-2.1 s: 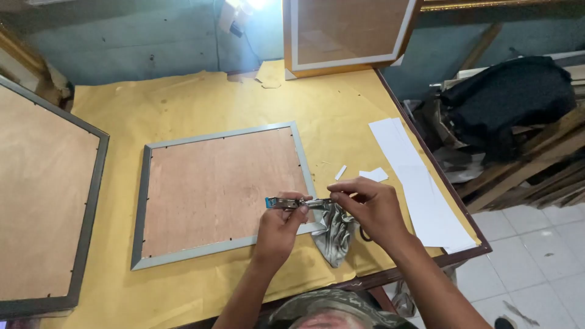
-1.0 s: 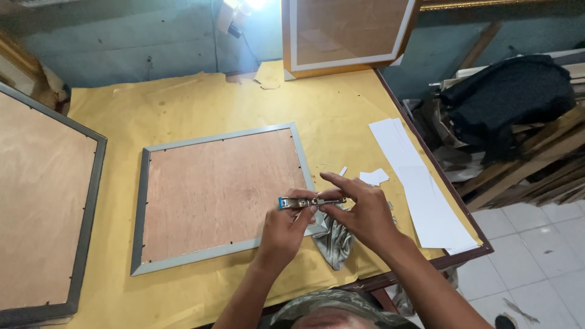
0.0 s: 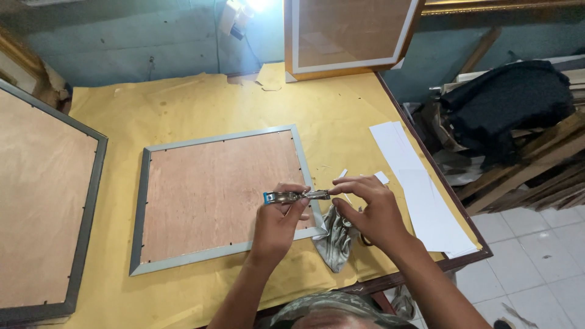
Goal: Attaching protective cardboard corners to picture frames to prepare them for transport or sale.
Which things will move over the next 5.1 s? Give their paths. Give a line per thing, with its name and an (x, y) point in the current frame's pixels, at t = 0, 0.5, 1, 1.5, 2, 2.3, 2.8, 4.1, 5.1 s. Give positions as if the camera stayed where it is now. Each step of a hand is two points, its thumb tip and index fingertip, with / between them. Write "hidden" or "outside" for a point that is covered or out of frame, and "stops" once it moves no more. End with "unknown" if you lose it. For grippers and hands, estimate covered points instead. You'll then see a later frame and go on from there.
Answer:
gold picture frame with plywood back: (223, 197) (223, 197) (223, 197) (223, 197) (223, 197) (223, 197) (224, 194) (189, 143) (222, 132)
metal stapler with blue tips: (297, 196) (311, 200) (314, 204) (321, 208) (330, 230) (352, 236) (352, 235) (318, 136) (351, 127)
small white cardboard corner piece: (317, 231) (317, 231) (317, 231) (317, 231) (317, 231) (317, 231) (317, 231) (292, 138) (331, 112)
left hand: (305, 200)/(306, 190) (313, 201)/(314, 197) (319, 207)/(324, 201) (321, 213)/(324, 204) (334, 241)/(321, 188) (301, 247)/(305, 215) (290, 240)/(298, 227) (249, 147)/(277, 129) (325, 117)/(303, 101)
right hand: (336, 201)/(331, 191) (342, 179)/(334, 184) (331, 196)/(334, 189) (356, 194)/(341, 194) (321, 211)/(319, 216) (332, 226)/(334, 223) (333, 225)/(332, 223) (300, 148)/(303, 130) (327, 128)/(336, 130)

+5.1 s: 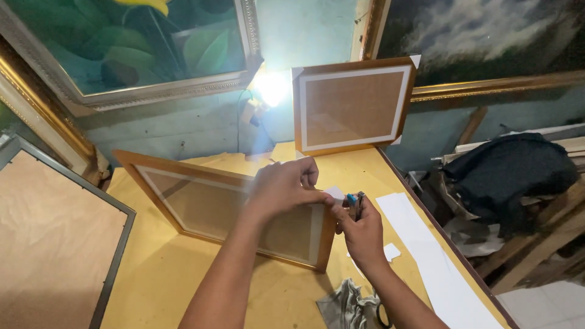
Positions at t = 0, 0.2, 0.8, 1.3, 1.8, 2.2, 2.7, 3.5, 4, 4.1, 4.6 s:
gold picture frame with plywood back: (243, 212) (242, 212) (242, 208) (241, 211) (223, 231) (212, 250) (218, 255) (211, 254) (210, 253) (210, 253) (224, 212)
metal stapler with blue tips: (355, 205) (355, 220) (353, 202) (360, 214) (340, 219) (335, 249) (322, 269) (343, 260) (334, 261) (344, 253) (364, 294)
small white cardboard corner piece: (335, 195) (334, 203) (334, 194) (332, 207) (325, 245) (322, 274) (318, 286) (317, 283) (316, 282) (317, 281) (327, 198)
left hand: (329, 200)/(310, 187) (332, 207)/(304, 195) (329, 195)/(330, 185) (328, 206)/(326, 195) (322, 247)/(322, 230) (318, 281)/(318, 257) (314, 295)/(308, 273) (315, 290)/(314, 257) (315, 289)/(313, 258) (316, 288)/(314, 261) (321, 197)/(326, 189)
right hand: (333, 206)/(341, 207) (332, 218)/(348, 194) (337, 203)/(336, 192) (367, 203)/(353, 189) (338, 227)/(334, 203) (334, 282)/(317, 232) (317, 292)/(304, 260) (316, 289)/(311, 266) (321, 300)/(313, 247) (337, 281)/(330, 232) (354, 285)/(354, 256)

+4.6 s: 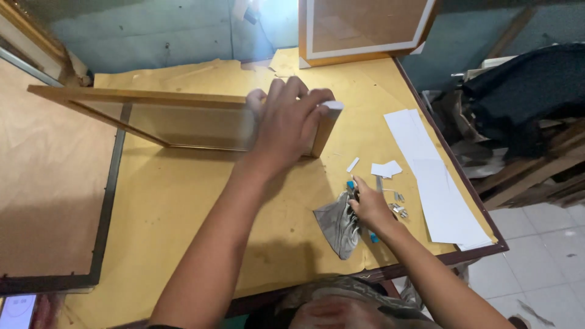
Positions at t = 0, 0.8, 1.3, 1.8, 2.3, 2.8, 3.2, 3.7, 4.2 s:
gold picture frame with plywood back: (210, 121) (207, 102) (210, 108) (188, 118) (137, 67) (200, 116) (202, 118) (214, 115) (200, 116)
metal stapler with blue tips: (360, 211) (347, 211) stops
small white cardboard corner piece: (334, 107) (329, 78) (327, 63) (311, 75) (283, 173) (269, 188) (272, 177) (281, 176) (291, 176)
left hand: (326, 106)/(333, 97) (317, 49)/(315, 42) (186, 140)/(172, 121) (134, 169)/(127, 167) outside/(65, 82) (67, 97)/(118, 117) (79, 109)/(131, 125) (86, 145)/(66, 116) (314, 19)/outside
right hand: (351, 203)/(354, 176) (280, 47)/(266, 19) (169, 52)/(207, 62) (152, 56)/(188, 58) (245, 27)/(267, 32) (305, 98)/(295, 120) (297, 95)/(285, 107) (301, 101)/(296, 104) (312, 117)/(312, 134)

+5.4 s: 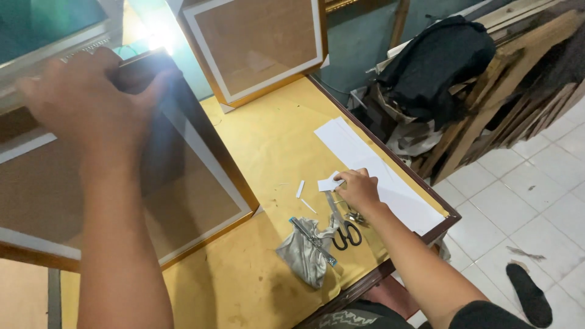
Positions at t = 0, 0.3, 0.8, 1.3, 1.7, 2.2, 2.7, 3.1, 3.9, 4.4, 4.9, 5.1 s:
gold picture frame with plywood back: (114, 178) (92, 182) (87, 195) (69, 223) (69, 227) (73, 235) (86, 237) (88, 245) (92, 241) (85, 231) (70, 206) (69, 207)
small white cardboard corner piece: (259, 210) (250, 211) (234, 218) (221, 230) (220, 230) (224, 234) (234, 232) (237, 237) (244, 248) (235, 246) (231, 239) (223, 240)
small white cardboard corner piece: (329, 184) (327, 183) (321, 166) (238, 99) (192, 85) (188, 88) (196, 94) (194, 99) (199, 104) (183, 81) (180, 55) (182, 50)
left hand: (165, 64)/(122, 69) (131, 72)/(120, 81) (125, 69)/(120, 87) (136, 61)/(141, 71) (139, 111)/(139, 81) (160, 104)/(135, 88) (172, 100)/(148, 98) (175, 105)/(151, 110) (163, 97)/(170, 84) (137, 72)/(141, 56) (158, 66)/(160, 81) (154, 60)/(157, 67)
right hand: (337, 187)/(335, 182) (328, 189)/(326, 177) (317, 171)/(321, 173) (243, 101)/(235, 95) (192, 91)/(190, 79) (191, 99)/(191, 82) (212, 163)/(208, 113) (199, 161)/(199, 98) (194, 108)/(228, 87) (267, 171)/(275, 159) (319, 210)/(321, 211) (290, 227)/(295, 225)

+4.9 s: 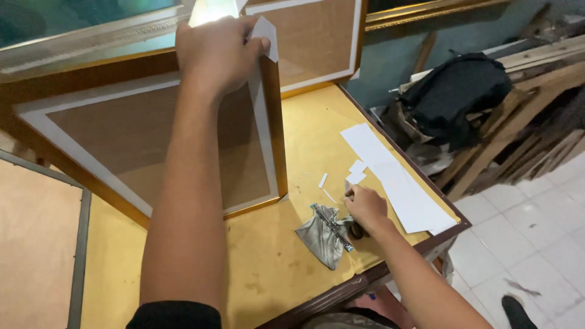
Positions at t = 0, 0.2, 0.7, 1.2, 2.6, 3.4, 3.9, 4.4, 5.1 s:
gold picture frame with plywood back: (165, 142) (160, 144) (147, 147) (175, 190) outside outside outside (162, 248) (189, 203)
metal stapler with blue tips: (333, 228) (324, 226) (312, 227) (377, 239) outside hidden hidden hidden (433, 186)
small white cardboard corner piece: (284, 196) (276, 197) (265, 200) (294, 213) (306, 252) (299, 252) (299, 255) (304, 302) (301, 267)
small white cardboard corner piece: (266, 37) (265, 34) (267, 45) (295, 102) (362, 320) (356, 326) (339, 320) (259, 156) (277, 103)
left hand: (261, 39)/(256, 52) (259, 34)/(254, 42) (257, 46)/(260, 53) (285, 106)/(280, 99) (343, 317)/(352, 309) (332, 324)/(340, 316) (318, 320)/(327, 316) (248, 167)/(240, 137) (268, 92)/(258, 82)
right hand: (347, 198)/(347, 200) (317, 209)/(321, 210) (318, 206)/(324, 208) (332, 194)/(337, 190) (366, 303)/(336, 265) outside/(340, 279) (345, 295)/(329, 261) (276, 169)/(274, 134) (294, 93)/(286, 80)

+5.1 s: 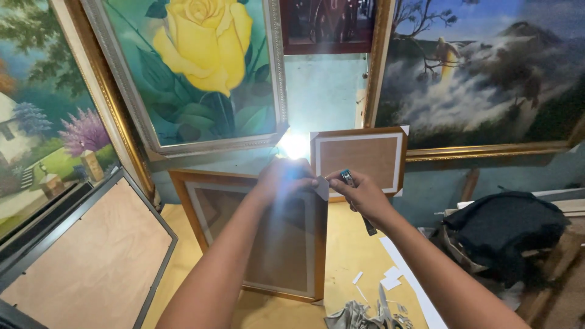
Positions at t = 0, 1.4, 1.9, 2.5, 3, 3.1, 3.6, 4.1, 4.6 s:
gold picture frame with plywood back: (261, 235) (259, 235) (258, 235) (254, 235) (250, 244) (245, 247) (212, 280) outside outside
metal stapler with blue tips: (358, 203) (341, 206) (329, 189) (338, 181) (361, 226) (361, 228) (318, 260) outside outside
small white cardboard corner piece: (319, 302) (314, 304) (314, 306) (312, 307) (312, 312) (311, 313) hidden hidden hidden
small white cardboard corner piece: (322, 188) (319, 183) (315, 180) (321, 183) (318, 200) (316, 208) (305, 281) outside outside
left hand: (318, 182)/(314, 177) (312, 175)/(311, 169) (314, 181)/(311, 168) (312, 177)/(312, 171) (309, 195)/(315, 187) (305, 205)/(311, 197) (294, 284)/(304, 266) outside outside
right hand: (331, 184)/(329, 178) (321, 179)/(322, 184) (321, 190)/(322, 179) (320, 184)/(321, 175) (346, 205)/(348, 194) (343, 207)/(340, 193) (309, 296)/(303, 247) outside/(289, 321) outside

